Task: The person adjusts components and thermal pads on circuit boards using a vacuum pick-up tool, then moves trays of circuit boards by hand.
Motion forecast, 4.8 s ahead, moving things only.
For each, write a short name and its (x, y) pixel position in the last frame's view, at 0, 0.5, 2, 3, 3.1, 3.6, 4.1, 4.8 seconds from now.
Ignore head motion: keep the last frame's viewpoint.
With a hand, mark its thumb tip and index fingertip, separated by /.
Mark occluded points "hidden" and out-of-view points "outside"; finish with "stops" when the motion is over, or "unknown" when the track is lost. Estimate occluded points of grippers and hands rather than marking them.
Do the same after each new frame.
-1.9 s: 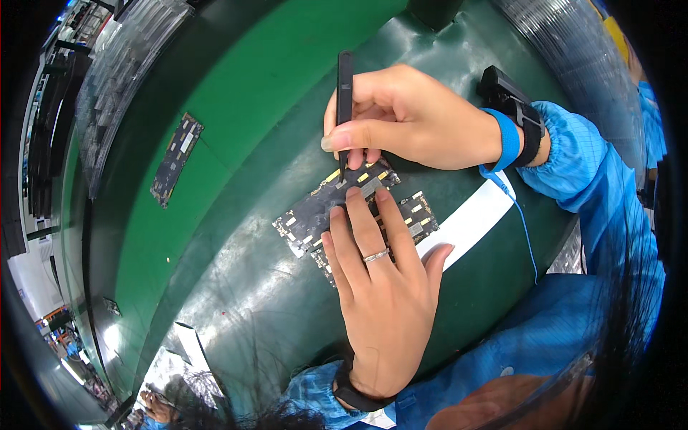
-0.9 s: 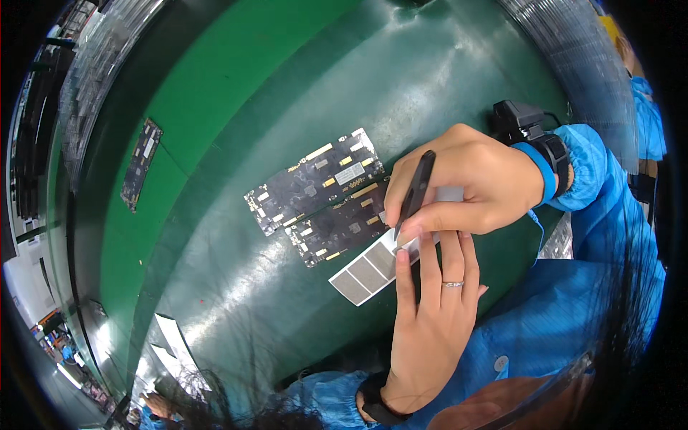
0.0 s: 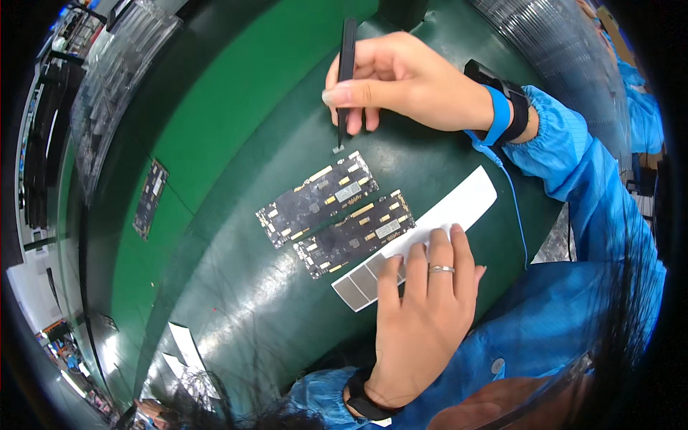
black tweezers: (345, 77) (367, 90) (416, 196) (387, 101) (393, 97) (386, 101) (378, 111) (399, 202)
left hand: (464, 277)/(451, 233) (440, 234)/(392, 184) (485, 294)/(472, 237) (482, 282)/(468, 229) (481, 276)/(470, 225) (444, 237)/(388, 186) (438, 246)/(381, 196) (486, 311)/(463, 249)
right hand: (339, 106)/(337, 113) (354, 118)/(355, 124) (422, 232)/(409, 214) (386, 138)/(379, 135) (379, 122)/(374, 123) (374, 128)/(372, 128) (365, 142)/(367, 139) (397, 239)/(385, 220)

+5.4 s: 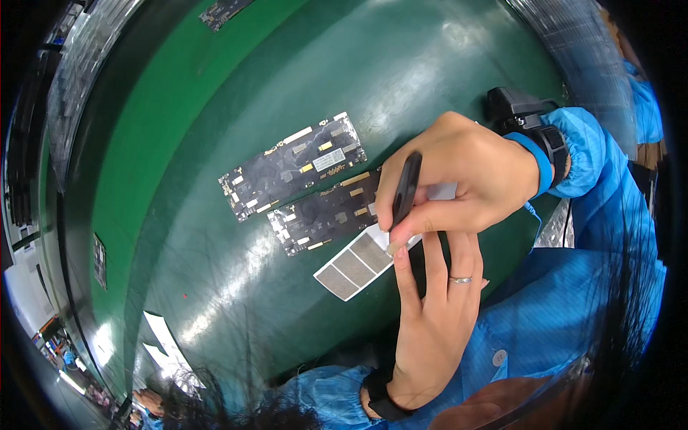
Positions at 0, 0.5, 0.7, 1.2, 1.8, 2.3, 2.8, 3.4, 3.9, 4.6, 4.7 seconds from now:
black tweezers: (404, 196) (418, 103) (400, 111) (394, 116) (395, 121) (417, 194) (405, 208) (453, 128) (439, 122) (444, 125) (445, 128)
left hand: (472, 286)/(462, 226) (471, 266)/(455, 208) (455, 260)/(415, 199) (454, 260)/(407, 201) (458, 260)/(409, 197) (475, 296)/(469, 238) (468, 282)/(463, 233) (471, 278)/(457, 224) (461, 270)/(431, 216) (468, 268)/(434, 215) (467, 270)/(436, 216)
right hand: (406, 232)/(395, 210) (392, 148)/(389, 136) (381, 158)/(376, 142) (371, 159)/(372, 142) (383, 168)/(375, 148) (412, 234)/(399, 213) (405, 251)/(394, 229) (432, 164)/(422, 148) (421, 153)/(414, 144) (427, 165)/(415, 148) (429, 172)/(421, 156)

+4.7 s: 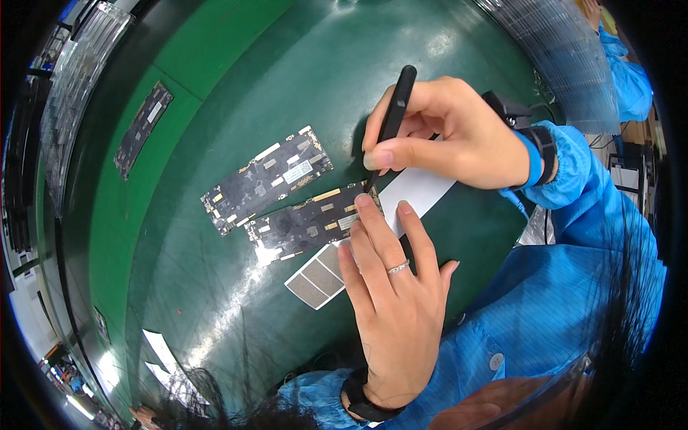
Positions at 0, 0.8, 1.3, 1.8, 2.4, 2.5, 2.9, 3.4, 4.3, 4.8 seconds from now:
black tweezers: (390, 125) (389, 207) (414, 191) (415, 173) (426, 152) (426, 148) (394, 131) (392, 131) (390, 130) (382, 133)
white backing strip with gray pads: (393, 217) (356, 256) (354, 244) (366, 240) (364, 239) (365, 232) stops
left hand: (445, 267)/(401, 212) (452, 286)/(439, 247) (446, 285)/(439, 241) (466, 296)/(457, 249) (463, 285)/(453, 236) (465, 284)/(455, 237) (430, 259)/(397, 213) unknown
right hand: (378, 165)/(372, 154) (380, 246)/(372, 224) (398, 222)/(389, 207) (398, 207)/(393, 195) (407, 185)/(397, 173) (408, 179)/(397, 166) (380, 157)/(371, 150) unknown

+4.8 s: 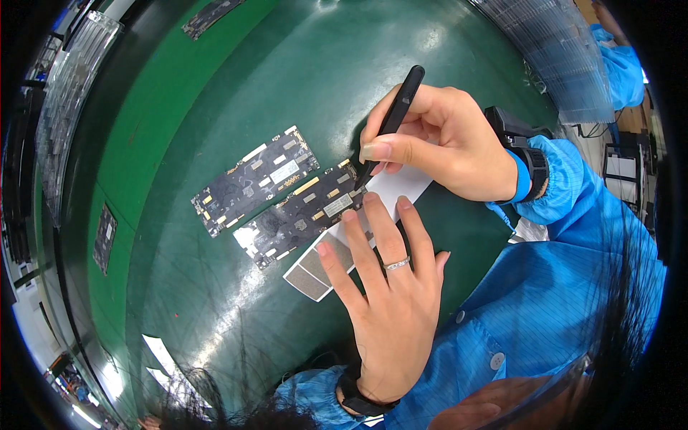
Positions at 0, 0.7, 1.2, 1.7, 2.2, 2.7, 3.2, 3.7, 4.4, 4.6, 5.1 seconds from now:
black tweezers: (390, 124) (418, 108) (408, 111) (410, 108) (405, 113) (401, 129) (402, 125) (417, 137) (384, 194) (387, 190) (388, 145)
black circuit board: (255, 182) (255, 182) (95, 163) (51, 236) stops
black circuit board: (301, 214) (296, 223) (123, 161) (76, 190) (76, 190) (85, 175) (77, 244) stops
black circuit board: (104, 239) (104, 239) (104, 239) (104, 239) (124, 214) (269, 171) stops
black circuit board: (212, 16) (212, 16) (212, 16) (212, 16) (212, 16) (212, 16) (155, 65) (233, 133) stops
right hand: (375, 152)/(365, 144) (404, 135)/(384, 117) (400, 139)/(379, 125) (405, 123)/(388, 113) (395, 134)/(377, 124) (391, 154)/(372, 145) (389, 150)/(369, 141) (402, 169)/(386, 158) (382, 236)/(372, 216) (383, 231)/(376, 212) (374, 185)/(360, 176)

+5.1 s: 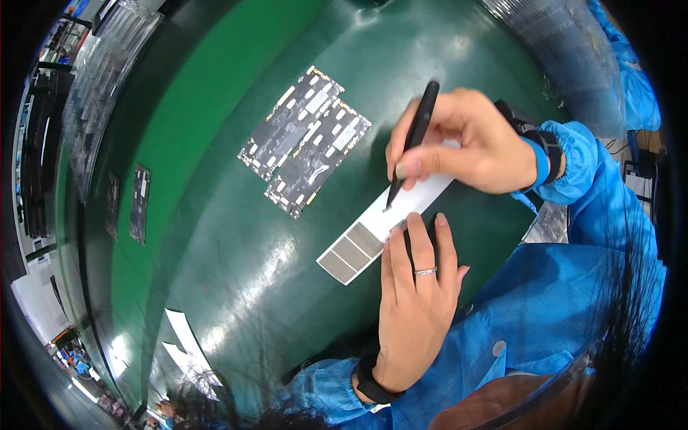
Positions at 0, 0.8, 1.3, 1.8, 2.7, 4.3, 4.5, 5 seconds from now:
black tweezers: (415, 140) (341, 70) (340, 71) (338, 73) (397, 183) (343, 69) (339, 71) (382, 55)
left hand: (455, 271)/(439, 223) (438, 220)/(380, 163) (449, 218)/(381, 165) (446, 209)/(374, 161) unknown
right hand: (405, 168)/(394, 163) (330, 93)/(335, 97) (332, 97)/(332, 96) (337, 111)/(334, 103) (400, 218)/(393, 201) (333, 91)/(344, 95) (332, 94)/(344, 96) (371, 97)/(359, 87)

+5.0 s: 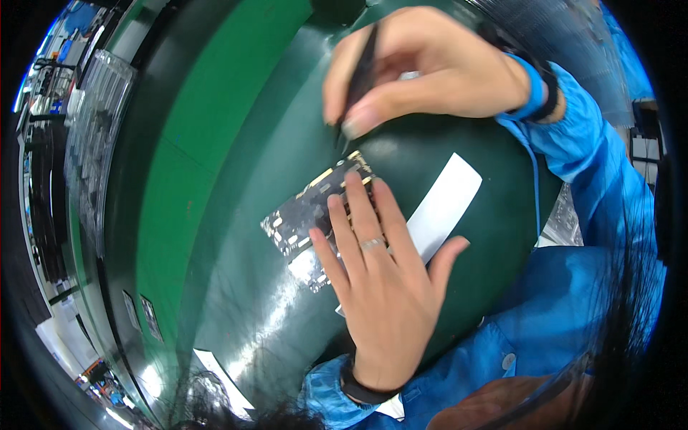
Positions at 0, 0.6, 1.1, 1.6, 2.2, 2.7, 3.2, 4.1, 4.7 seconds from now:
black tweezers: (359, 84) (419, 219) (399, 123) (370, 109) (360, 112) (378, 60) (388, 80) (425, 203) (414, 179)
white backing strip with gray pads: (423, 232) (423, 232) (423, 232) (423, 232) (423, 232) (423, 232) (423, 232) (436, 238) (433, 227)
black circuit board: (318, 205) (318, 205) (318, 205) (318, 205) (318, 205) (324, 193) (225, 185) (158, 196) (158, 196)
left hand: (454, 241)/(377, 194) (502, 289)/(485, 235) (494, 274)/(481, 230) (442, 236)/(384, 195) (439, 239)/(377, 198) (388, 233)/(346, 181) (209, 210)/(192, 200) (467, 293)/(433, 256) (469, 292)/(436, 250)
right hand: (353, 141)/(338, 128) (426, 254)/(414, 235) (392, 175)/(385, 165) (362, 137)/(364, 133) (354, 149)/(360, 142) (374, 83)/(359, 80) (368, 102)/(352, 99) (423, 248)/(408, 226) (416, 224)/(404, 203)

